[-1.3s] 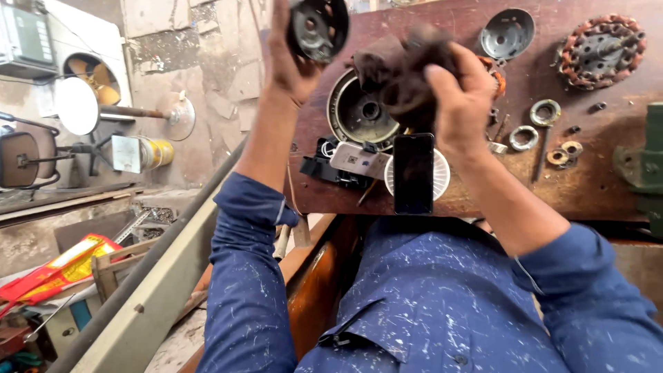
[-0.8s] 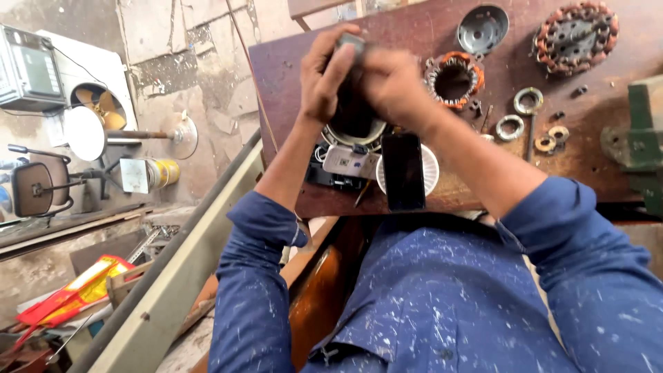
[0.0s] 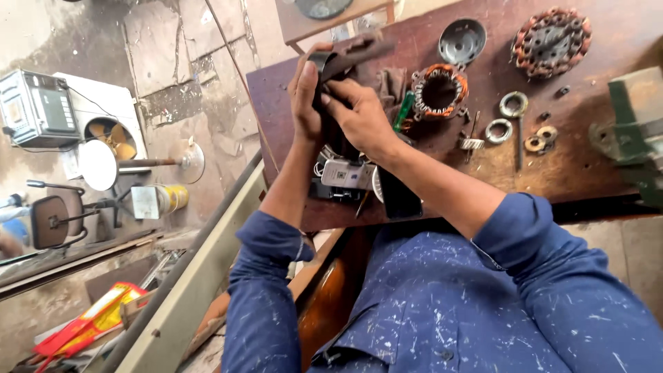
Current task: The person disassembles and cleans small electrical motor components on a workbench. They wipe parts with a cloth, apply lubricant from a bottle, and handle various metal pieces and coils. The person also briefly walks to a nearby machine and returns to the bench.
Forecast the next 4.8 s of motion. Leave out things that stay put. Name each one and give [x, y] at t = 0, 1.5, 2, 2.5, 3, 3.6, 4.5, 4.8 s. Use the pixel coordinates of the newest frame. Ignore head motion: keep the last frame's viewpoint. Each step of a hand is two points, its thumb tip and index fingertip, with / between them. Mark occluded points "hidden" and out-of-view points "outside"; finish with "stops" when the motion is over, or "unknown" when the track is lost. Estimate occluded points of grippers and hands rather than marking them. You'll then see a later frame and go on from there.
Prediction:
black round motor end cover: [319, 75] [349, 79] [352, 88] [335, 94] [338, 87] [361, 76] [336, 73] [339, 89]
dark brown cloth rag: [352, 70] [367, 79] [381, 112] [370, 91] [369, 128] [363, 42] [347, 92] [364, 92]
left hand: [308, 71]/[327, 51] [347, 83]/[354, 74] [366, 114]/[325, 47] [361, 103]/[289, 72] [362, 112]/[320, 77] [376, 108]/[343, 65] [376, 102]/[322, 64] [359, 90]/[309, 65]
right hand: [322, 104]/[318, 93] [362, 112]/[360, 102] [379, 78]/[365, 71] [356, 100]/[353, 87] [340, 77]/[351, 75] [346, 35]/[356, 31] [337, 68]/[338, 56] [355, 73]/[360, 68]

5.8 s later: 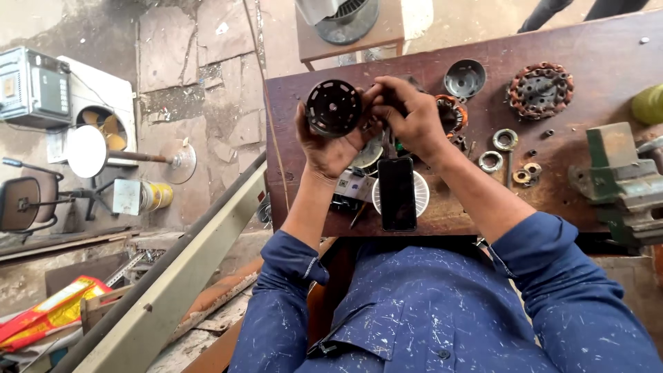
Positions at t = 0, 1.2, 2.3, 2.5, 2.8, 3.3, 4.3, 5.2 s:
black round motor end cover: [333, 108] [314, 58] [346, 79] [331, 87] [359, 97] [351, 89] [407, 68] [369, 84]
dark brown cloth rag: [397, 102] [385, 80] [392, 105] [382, 93] [391, 101] [391, 90] [394, 98] [407, 93]
left hand: [296, 102]/[359, 87] [299, 27]/[306, 32] [332, 55]/[357, 52] [310, 71]/[325, 66] [361, 78]/[361, 63] [331, 68]/[358, 76] [389, 117]/[380, 95] [389, 117]/[340, 40]
right hand: [380, 106]/[379, 81] [417, 29]/outside [409, 80]/[419, 75] [397, 80]/[415, 55] [367, 87]/[357, 92] [362, 109]/[364, 91] [419, 69]/[419, 68] [426, 83]/[419, 65]

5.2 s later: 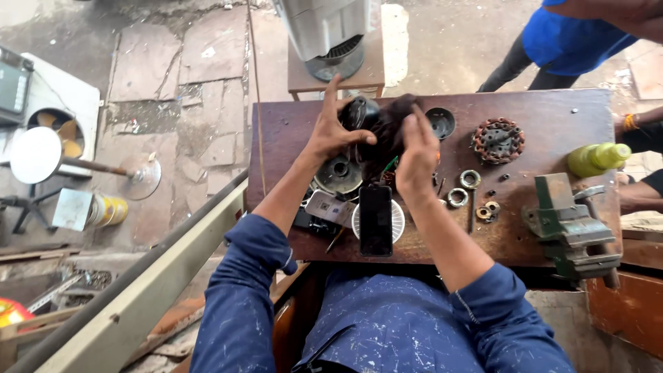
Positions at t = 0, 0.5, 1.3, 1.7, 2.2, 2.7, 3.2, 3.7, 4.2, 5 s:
black round motor end cover: [358, 115] [362, 121] [356, 120] [361, 133] [354, 134] [342, 134] [341, 147] [345, 146] [343, 140] [349, 124]
dark brown cloth rag: [392, 126] [373, 133] [374, 128] [373, 137] [363, 141] [369, 136] [372, 145] [381, 146] [381, 142] [366, 143]
left hand: [374, 146]/[335, 74] [380, 153]/[350, 88] [339, 106]/[361, 108] [349, 102]/[372, 115] [345, 104]/[360, 116] [333, 103]/[360, 119] [336, 114]/[360, 134] [337, 114]/[353, 132] [337, 118]/[356, 127] [355, 124]/[355, 105]
right hand: [410, 119]/[404, 104] [378, 124]/[380, 105] [382, 122]/[369, 116] [356, 168]/[354, 150] [355, 169]/[348, 150] [341, 179]/[352, 132] [354, 181]/[343, 156] [348, 179]/[335, 156] [345, 168]/[336, 155] [354, 146]/[349, 135]

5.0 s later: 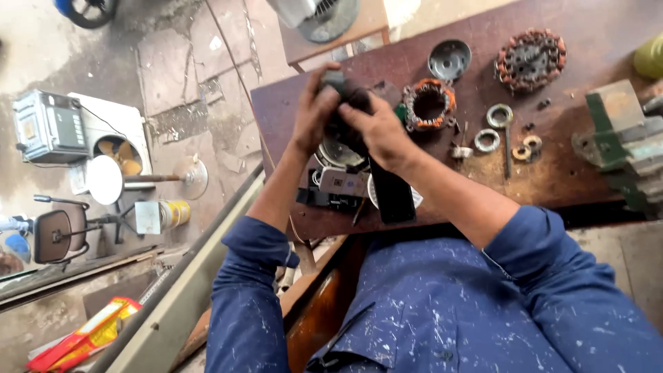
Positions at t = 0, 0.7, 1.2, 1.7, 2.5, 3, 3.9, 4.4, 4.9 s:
black round motor end cover: [334, 91] [327, 115] [327, 111] [327, 122] [334, 118] [339, 125] [348, 106] [339, 109] [336, 110]
dark brown cloth rag: [359, 107] [378, 112] [373, 115] [370, 112] [378, 113] [373, 108] [386, 103] [378, 101] [380, 102]
left hand: [337, 91]/[338, 67] [305, 87]/[341, 96] [307, 85]/[341, 94] [315, 93]/[342, 105] [315, 101]/[337, 95] [327, 101]/[351, 111] [327, 75]/[366, 84] [321, 78]/[352, 97] [322, 83]/[344, 96]
right hand: [346, 113]/[340, 102] [342, 157]/[318, 111] [340, 157]/[332, 106] [338, 153]/[324, 112] [331, 132]/[339, 98] [364, 161]/[340, 142] [341, 172]/[336, 117] [349, 162]/[343, 132] [358, 144]/[343, 122]

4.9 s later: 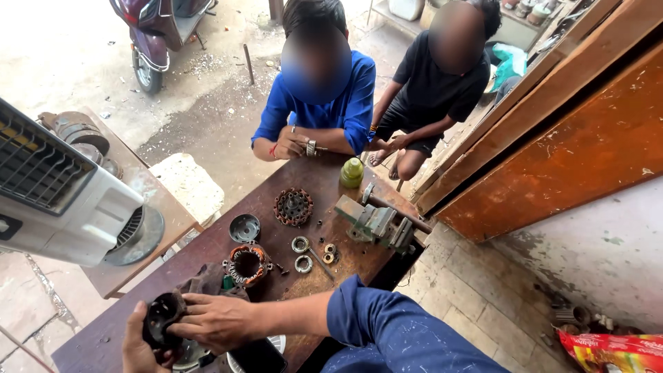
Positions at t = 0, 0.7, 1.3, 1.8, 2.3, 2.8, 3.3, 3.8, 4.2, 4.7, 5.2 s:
black round motor end cover: [164, 319] [143, 310] [156, 318] [88, 349] outside [323, 295] [316, 295] stops
dark brown cloth rag: [207, 287] [207, 291] [213, 306] [204, 281] [183, 297] [198, 289] stops
left hand: [138, 304]/[168, 302] [142, 311]/[148, 300] [126, 302]/[161, 302] outside/[87, 326] outside/[157, 338] [298, 293]/[325, 293] [345, 367]/outside outside outside [345, 371]/outside outside
right hand: [194, 337]/[168, 327] [159, 330]/[143, 306] [194, 324]/[164, 320] [158, 261]/[140, 261] [192, 310]/[182, 292] [331, 317]/[328, 262] [331, 311]/[316, 274] [357, 212]/[350, 194] [367, 216]/[361, 208] [368, 218]/[361, 201] [352, 208]/[349, 175]

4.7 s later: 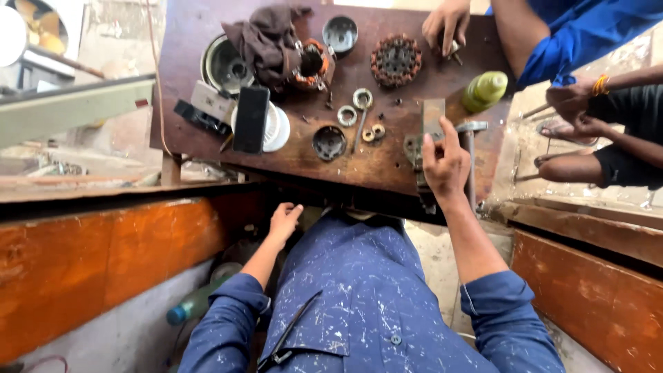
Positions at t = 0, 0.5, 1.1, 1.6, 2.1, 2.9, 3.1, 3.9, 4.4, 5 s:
small silver metal pin: hidden hidden hidden hidden hidden hidden hidden [519, 147] [481, 156] hidden
left hand: [301, 208]/[294, 206] [284, 204]/[276, 202] [274, 194]/[267, 200] [269, 193]/[263, 201] [302, 200]/[297, 201] [298, 214]/[296, 216] [293, 216]/[291, 218] [292, 195]/[287, 195] [286, 209]/[283, 211] [358, 206]/[360, 181]
right hand: [428, 138]/[444, 117] [428, 114]/[468, 80] [426, 98]/[491, 61] [395, 102]/[480, 52] [440, 135]/[512, 115] [455, 140]/[478, 124] [479, 154]/[480, 145] [549, 178]/[532, 177] [474, 158]/[487, 157] [444, 185]/[448, 179]

